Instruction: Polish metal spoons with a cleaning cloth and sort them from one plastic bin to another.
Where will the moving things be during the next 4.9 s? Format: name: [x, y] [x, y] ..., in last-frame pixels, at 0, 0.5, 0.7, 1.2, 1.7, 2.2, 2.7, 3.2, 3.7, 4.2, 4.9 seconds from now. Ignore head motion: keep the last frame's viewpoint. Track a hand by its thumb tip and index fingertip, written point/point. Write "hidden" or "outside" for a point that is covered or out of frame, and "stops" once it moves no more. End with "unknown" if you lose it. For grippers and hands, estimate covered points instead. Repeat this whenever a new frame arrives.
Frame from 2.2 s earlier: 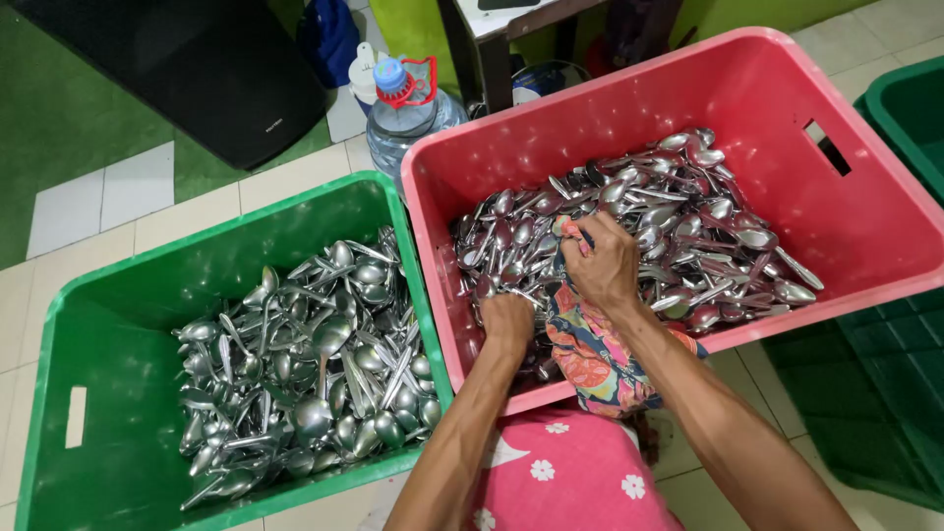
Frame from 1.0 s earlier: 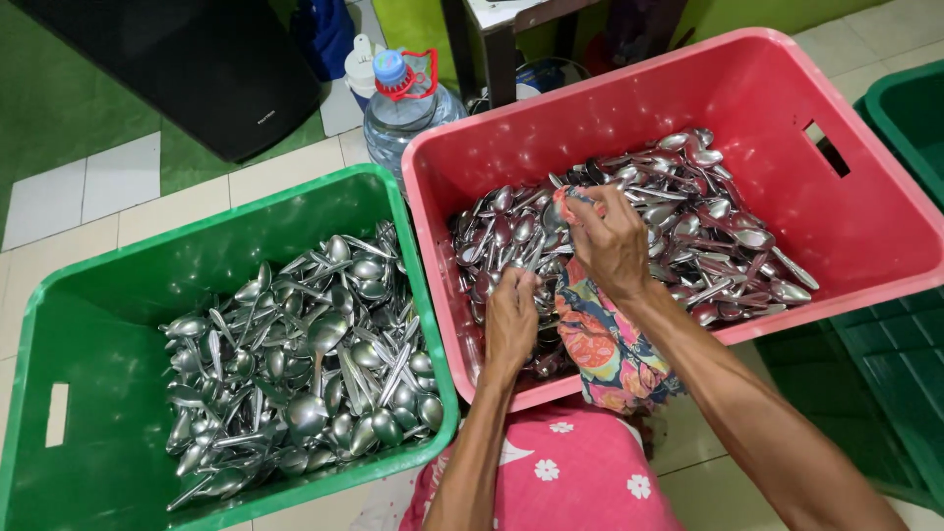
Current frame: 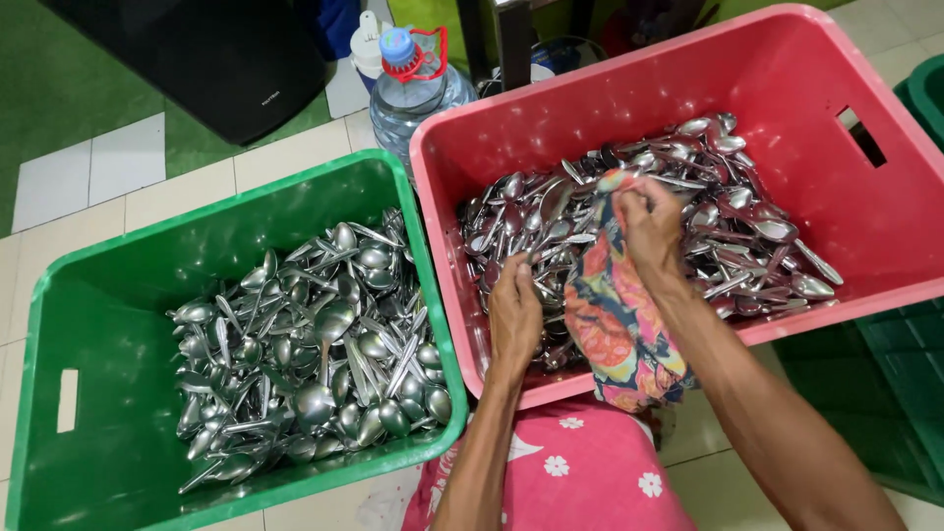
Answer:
floral cleaning cloth: [617, 317] [620, 355] [615, 339] [623, 354] [616, 330] [617, 347] [608, 344] [622, 337] [613, 357] stops
metal spoon: [563, 240] [545, 229] [555, 238] [540, 259] [542, 255] [544, 251] [546, 247] [501, 241] [531, 243] [491, 199] [489, 201]
left hand: [519, 271]/[539, 262] [529, 273]/[539, 276] [534, 271]/[548, 277] [547, 280]/[550, 282] [557, 278]/[560, 280] [584, 283]/[564, 261] [511, 202]/[538, 207] [472, 178]/[502, 172] [520, 196]/[543, 192] [480, 169]/[484, 169] [492, 180]/[481, 192]
right hand: [619, 198]/[606, 200] [546, 242]/[535, 232] [585, 213]/[572, 202] [551, 239]/[549, 238] [597, 211]/[581, 206] [550, 243]/[548, 228] [556, 257]/[547, 248] [580, 222]/[584, 200] [543, 257]/[524, 229] [571, 263]/[566, 254] [548, 255]/[553, 239]

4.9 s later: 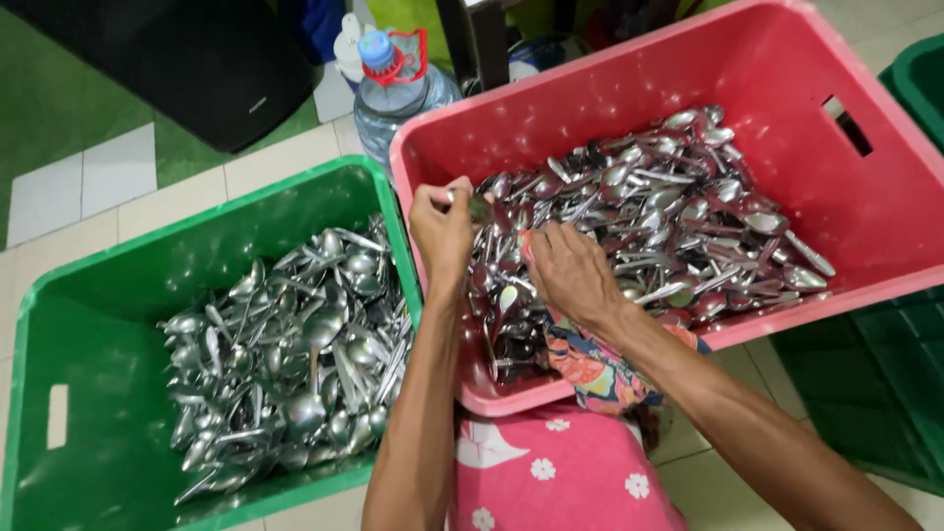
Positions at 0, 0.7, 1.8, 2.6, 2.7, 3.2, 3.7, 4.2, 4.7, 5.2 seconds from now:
floral cleaning cloth: [602, 366] [597, 348] [606, 337] [599, 341] [601, 352] [603, 338] [605, 341] [604, 339] [600, 342] [609, 357]
metal spoon: [470, 205] [525, 224] hidden hidden hidden hidden hidden hidden hidden hidden
metal spoon: hidden hidden hidden [511, 232] [519, 235] [538, 241] [553, 246] [547, 237] [551, 234] [519, 266]
left hand: [472, 184]/[462, 197] [508, 266]/[523, 268] [511, 295]/[513, 299] [511, 256]/[519, 256] [513, 259]/[526, 263] [532, 260]/[537, 275] [546, 269]/[543, 280] [540, 263]/[543, 272] [523, 252]/[524, 241] [491, 238]/[520, 224]
right hand: [534, 258]/[538, 241] [546, 224]/[543, 218] [587, 208]/[585, 207] [569, 211]/[570, 200] [543, 228]/[539, 216] [574, 207]/[567, 203] [573, 219]/[570, 212] [582, 213]/[578, 213] [562, 232]/[559, 242] [559, 235]/[548, 222]

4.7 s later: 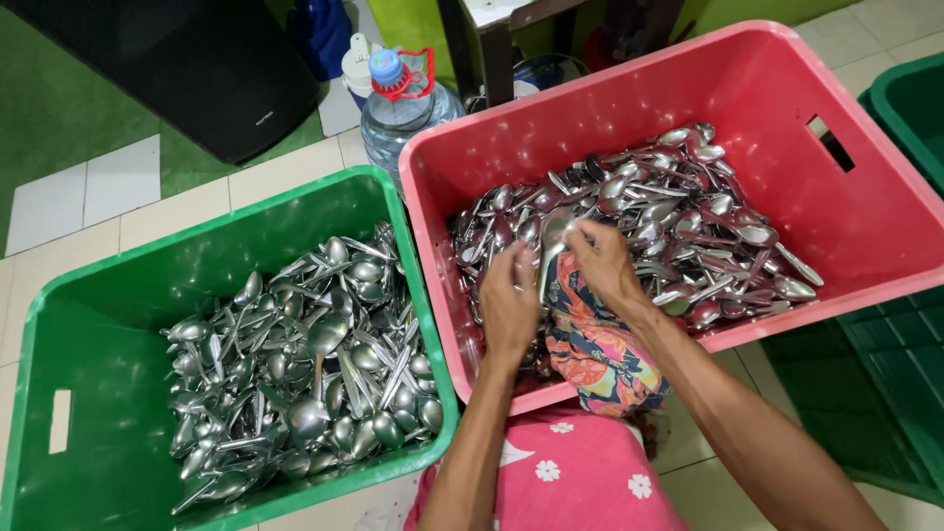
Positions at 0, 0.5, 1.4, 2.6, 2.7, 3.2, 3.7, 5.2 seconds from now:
floral cleaning cloth: [599, 345] [608, 358] [614, 378] [597, 365] [598, 364] [607, 366] [607, 374] [606, 317]
metal spoon: [553, 240] [521, 271] [507, 257] [501, 251] [495, 254] [496, 257] [502, 250] [432, 232]
left hand: [527, 255]/[527, 246] [495, 243]/[523, 231] [483, 222]/[511, 214] [462, 243]/[488, 230] [460, 242]/[486, 231] [468, 229]/[489, 210] [481, 229]/[504, 218] [404, 191]/[431, 189]
right hand: [563, 238]/[560, 249] [561, 241]/[550, 228] [531, 315]/[525, 320] [530, 245]/[525, 234] [531, 269]/[524, 239] [538, 276]/[538, 276] [526, 285]/[509, 279] [579, 206]/[567, 204]

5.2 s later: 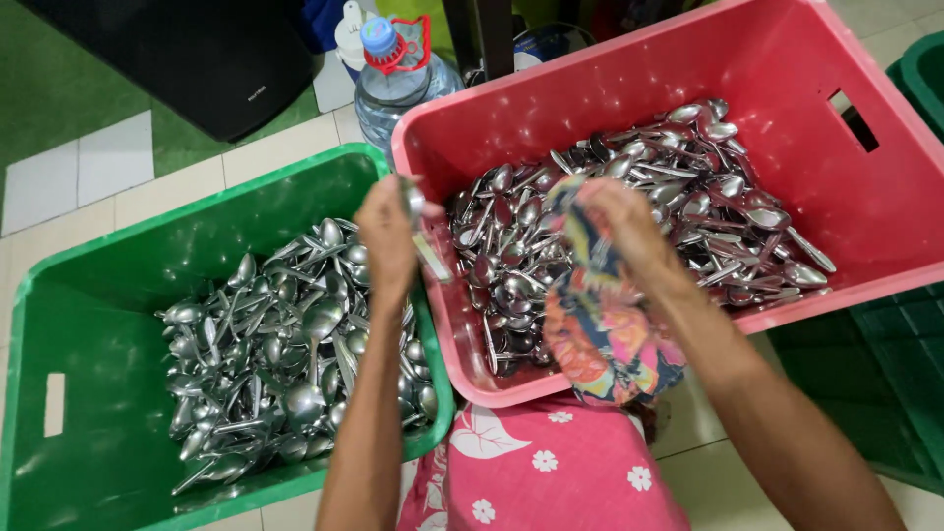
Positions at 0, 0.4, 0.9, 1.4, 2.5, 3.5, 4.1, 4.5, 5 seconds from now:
floral cleaning cloth: [602, 313] [604, 323] [608, 358] [601, 351] [602, 346] [601, 357] [610, 354] [612, 330] [612, 329]
metal spoon: [420, 224] [363, 236] [292, 250] stops
metal spoon: hidden hidden hidden hidden [534, 246] [545, 240] [548, 266] [550, 245] [556, 235]
left hand: [390, 180]/[419, 177] [346, 216]/[302, 192] [551, 216]/[530, 183] [489, 258]/[482, 261] [515, 261]/[541, 263] [525, 250]/[535, 232] [558, 286]/[552, 257] [546, 285]/[546, 258] [544, 268]/[495, 237]
right hand: [575, 195]/[563, 193] [587, 205]/[601, 188] [565, 229]/[558, 215] [566, 232]/[559, 228] [566, 220]/[571, 218] [564, 219]/[569, 213] [562, 221]/[558, 220] [612, 199]/[605, 198] [602, 202]/[601, 204]

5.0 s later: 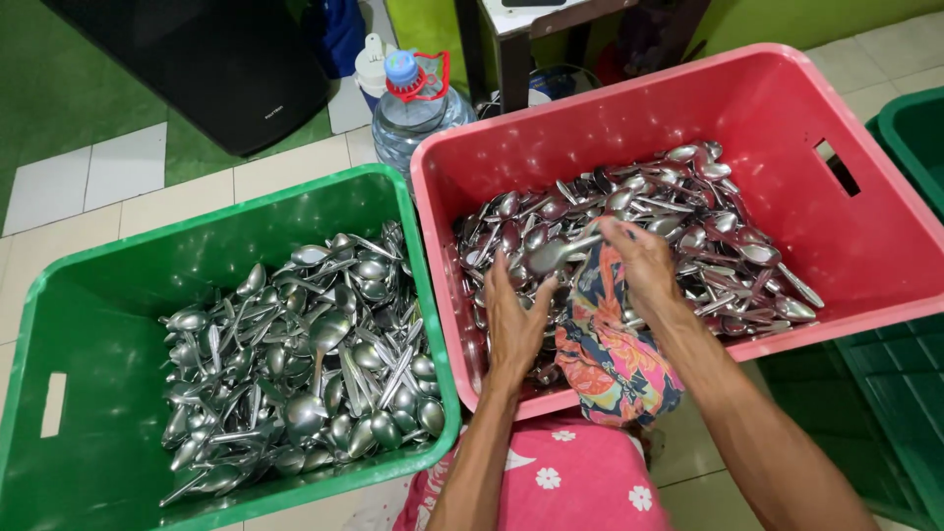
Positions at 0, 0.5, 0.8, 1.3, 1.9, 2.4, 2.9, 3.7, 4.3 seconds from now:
floral cleaning cloth: [611, 342] [605, 362] [602, 342] [610, 351] [611, 348] [607, 368] [605, 379] [607, 388] [603, 380]
metal spoon: [561, 251] [492, 256] [501, 244] [572, 258] [560, 277] [549, 293] [545, 300] [520, 269] [515, 299]
left hand: [549, 280]/[502, 250] [521, 257]/[530, 241] [511, 261]/[529, 260] [565, 280]/[570, 313] [554, 279]/[561, 293] [546, 264]/[553, 244] [523, 256]/[538, 240] [503, 249]/[522, 227] [499, 249]/[502, 242]
right hand: [605, 222]/[604, 223] [550, 273]/[555, 288] [591, 246]/[591, 228] [596, 222]/[587, 213] [606, 229]/[606, 227] [543, 266]/[572, 275] [547, 259]/[545, 251] [525, 301]/[527, 302] [548, 273]/[546, 264]

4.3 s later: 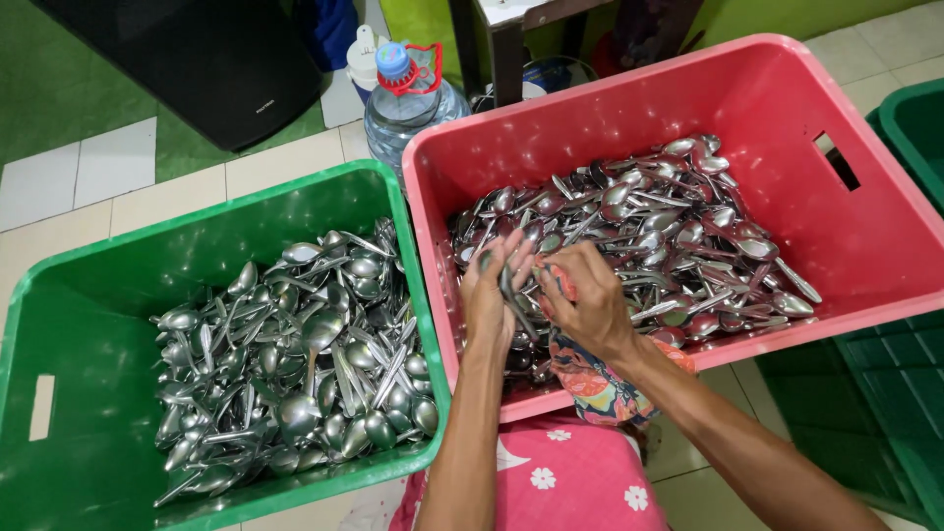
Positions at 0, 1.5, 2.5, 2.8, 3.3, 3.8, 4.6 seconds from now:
floral cleaning cloth: [602, 379] [614, 389] [591, 377] [605, 351] [594, 359] [596, 359] [598, 367]
metal spoon: [513, 296] [514, 283] [503, 261] [434, 262] [295, 263] stops
left hand: [498, 246]/[500, 238] [490, 261]/[517, 260] [471, 250]/[472, 255] [376, 210]/[299, 194] [508, 273]/[505, 271] [498, 270]/[495, 272] [543, 284]/[545, 290]
right hand: [547, 271]/[545, 261] [523, 313]/[523, 313] [542, 274]/[527, 248] [578, 249]/[574, 233] [576, 244]/[575, 229] [573, 245]/[572, 231] [564, 240]/[550, 232]

